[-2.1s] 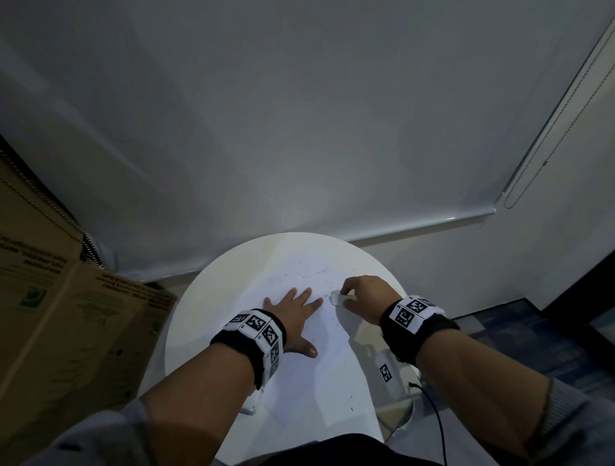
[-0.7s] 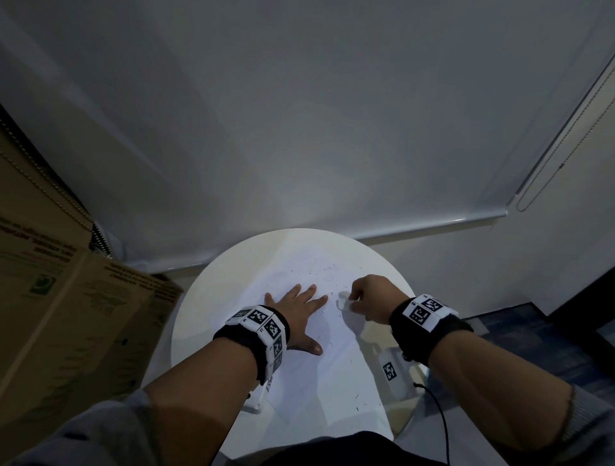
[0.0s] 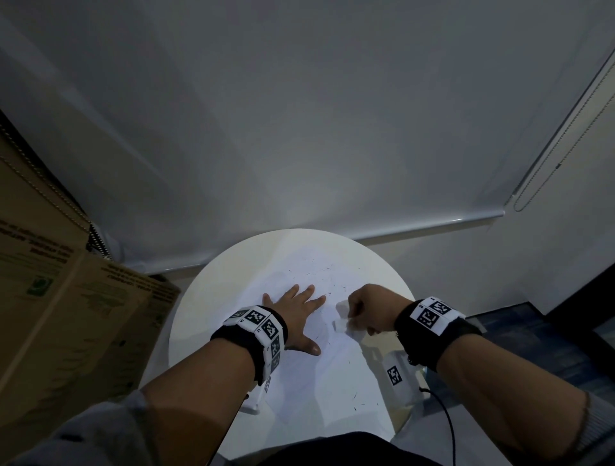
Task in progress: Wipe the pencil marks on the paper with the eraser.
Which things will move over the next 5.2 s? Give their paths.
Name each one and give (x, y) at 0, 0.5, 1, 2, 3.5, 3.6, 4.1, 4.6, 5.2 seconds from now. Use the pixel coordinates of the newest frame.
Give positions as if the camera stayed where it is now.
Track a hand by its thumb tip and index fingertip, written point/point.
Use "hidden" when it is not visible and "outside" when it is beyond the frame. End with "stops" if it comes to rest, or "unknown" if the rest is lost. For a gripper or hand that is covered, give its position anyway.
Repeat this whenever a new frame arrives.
white eraser: (341, 326) (346, 308) (346, 330) (352, 316) (350, 332) (347, 339) (347, 323) (348, 325) (348, 335)
left hand: (318, 351)/(322, 294) (317, 351)/(322, 295) (316, 352)/(322, 295) (325, 354)/(341, 306) stops
right hand: (352, 324)/(357, 321) (352, 306)/(347, 304) (352, 328)/(353, 325) (361, 319)/(358, 319) (360, 332)/(361, 330) (358, 338)/(359, 335) (355, 323)/(354, 322) (358, 319)/(353, 313) (354, 324)/(343, 320)

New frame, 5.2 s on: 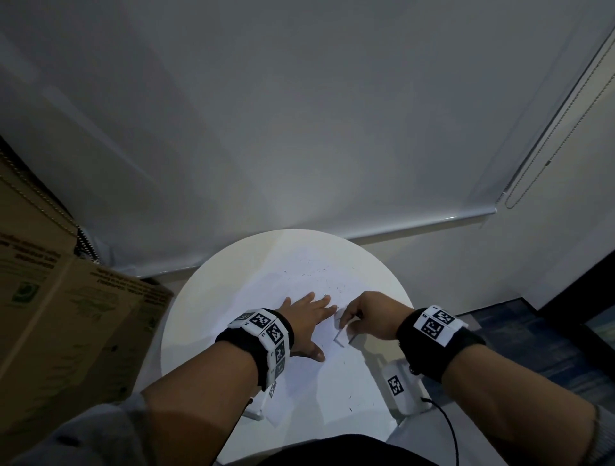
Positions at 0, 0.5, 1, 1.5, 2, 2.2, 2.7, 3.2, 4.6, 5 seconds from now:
white eraser: (343, 335) (344, 315) (334, 307) (341, 306) (335, 305) (335, 320) (330, 309) (335, 302) (334, 306) (339, 325)
left hand: (322, 357)/(333, 303) (313, 357)/(322, 299) (312, 361)/(317, 297) (320, 356)/(318, 295) (312, 362)/(320, 300) stops
right hand: (349, 324)/(338, 321) (352, 309)/(344, 304) (336, 307)/(338, 289) (341, 305)/(343, 290) (334, 301)/(337, 288) (333, 317)/(337, 303) (335, 308)/(338, 293) (339, 302)/(342, 288) (337, 305)/(338, 290) (342, 324)/(342, 309)

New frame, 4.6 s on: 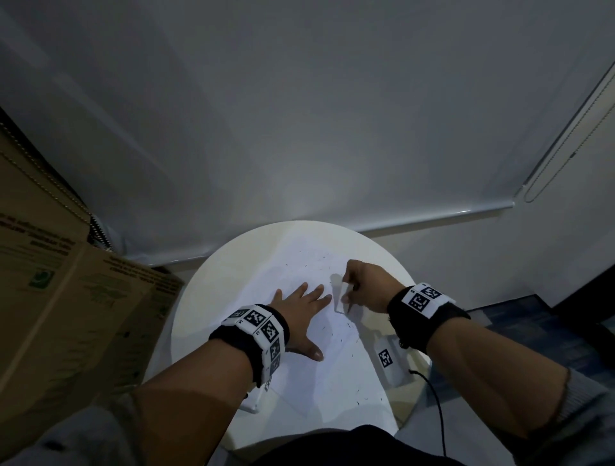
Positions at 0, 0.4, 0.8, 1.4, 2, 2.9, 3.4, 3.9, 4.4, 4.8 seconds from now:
white eraser: (343, 299) (348, 319) (352, 319) (348, 312) (347, 320) (338, 314) (337, 322) (350, 317) (348, 325) (363, 299)
right hand: (346, 298)/(347, 283) (351, 317)/(351, 303) (356, 315)/(354, 302) (355, 308)/(353, 295) (351, 316)/(350, 303) (340, 311)/(345, 295) (338, 322)/(339, 305) (353, 314)/(353, 300) (351, 323)/(352, 307) (362, 300)/(363, 288)

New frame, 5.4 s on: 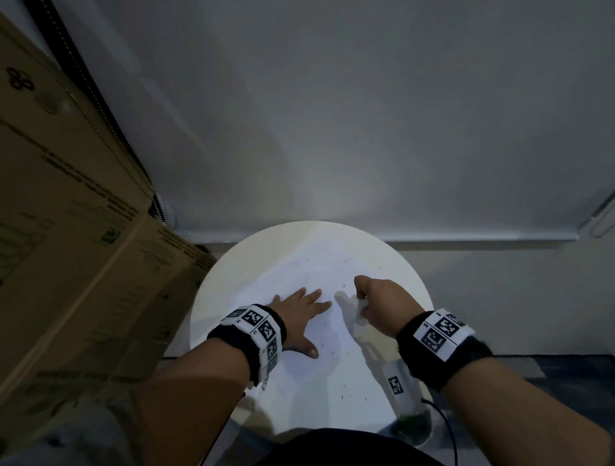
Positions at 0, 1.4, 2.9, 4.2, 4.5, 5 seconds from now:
white eraser: (361, 310) (343, 308) (348, 317) (336, 311) (335, 313) (332, 305)
left hand: (316, 354)/(328, 299) (301, 349)/(332, 296) stops
right hand: (370, 306)/(363, 297) (350, 316)/(351, 309) (355, 320)/(356, 319) (336, 313)/(340, 308) (335, 315)/(340, 309) (335, 307)/(340, 302)

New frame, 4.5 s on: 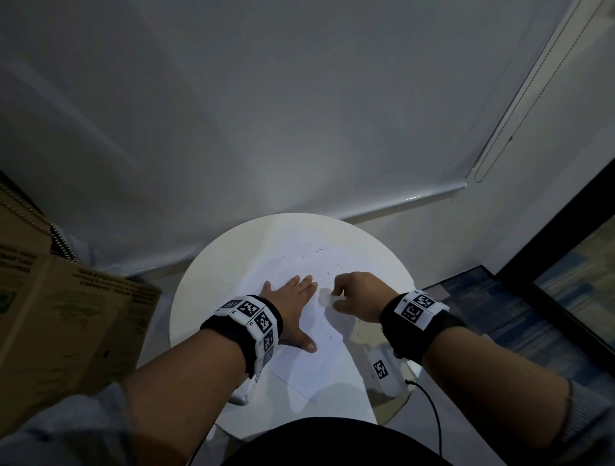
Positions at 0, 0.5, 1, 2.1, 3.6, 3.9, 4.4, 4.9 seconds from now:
white eraser: (332, 301) (326, 295) (329, 320) (345, 316) (347, 331) (344, 330) (340, 331) (341, 310)
left hand: (315, 347)/(315, 280) (315, 346)/(315, 280) (314, 346)/(315, 280) (314, 348)/(314, 280) (324, 352)/(333, 291) stops
right hand: (334, 303)/(335, 296) (332, 295)/(332, 289) (338, 314)/(334, 307) (353, 316)/(351, 312) (357, 326)/(352, 320) (354, 324)/(350, 317) (351, 328)/(347, 321) (348, 310)/(345, 303)

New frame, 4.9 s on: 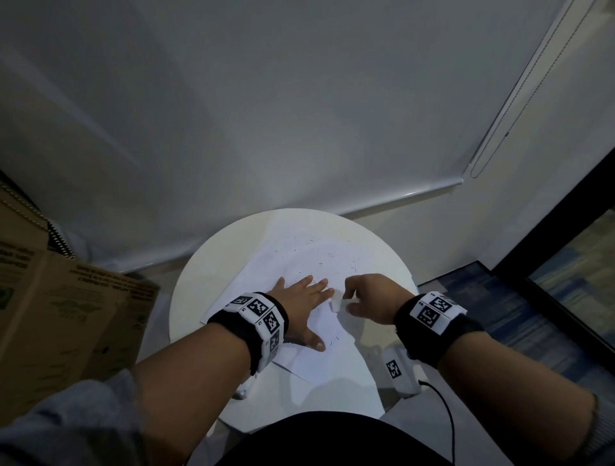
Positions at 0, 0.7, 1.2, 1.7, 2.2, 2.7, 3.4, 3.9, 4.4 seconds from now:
white eraser: (340, 305) (342, 322) (345, 306) (336, 306) (332, 307) (334, 329) (329, 326) (330, 306) (327, 306)
left hand: (323, 346)/(332, 286) (323, 345)/(331, 286) (318, 346)/(321, 279) (318, 345)/(321, 280) (318, 346)/(321, 280) (318, 346)/(322, 280) (318, 345)/(321, 279) (307, 345)/(314, 280) (308, 346)/(313, 280)
right hand: (347, 304)/(344, 297) (351, 322)/(347, 315) (351, 303)/(351, 297) (344, 307)/(342, 302) (340, 306)/(337, 299) (344, 325)/(340, 317) (338, 323)/(335, 316) (337, 306)/(335, 299) (335, 305)/(333, 298)

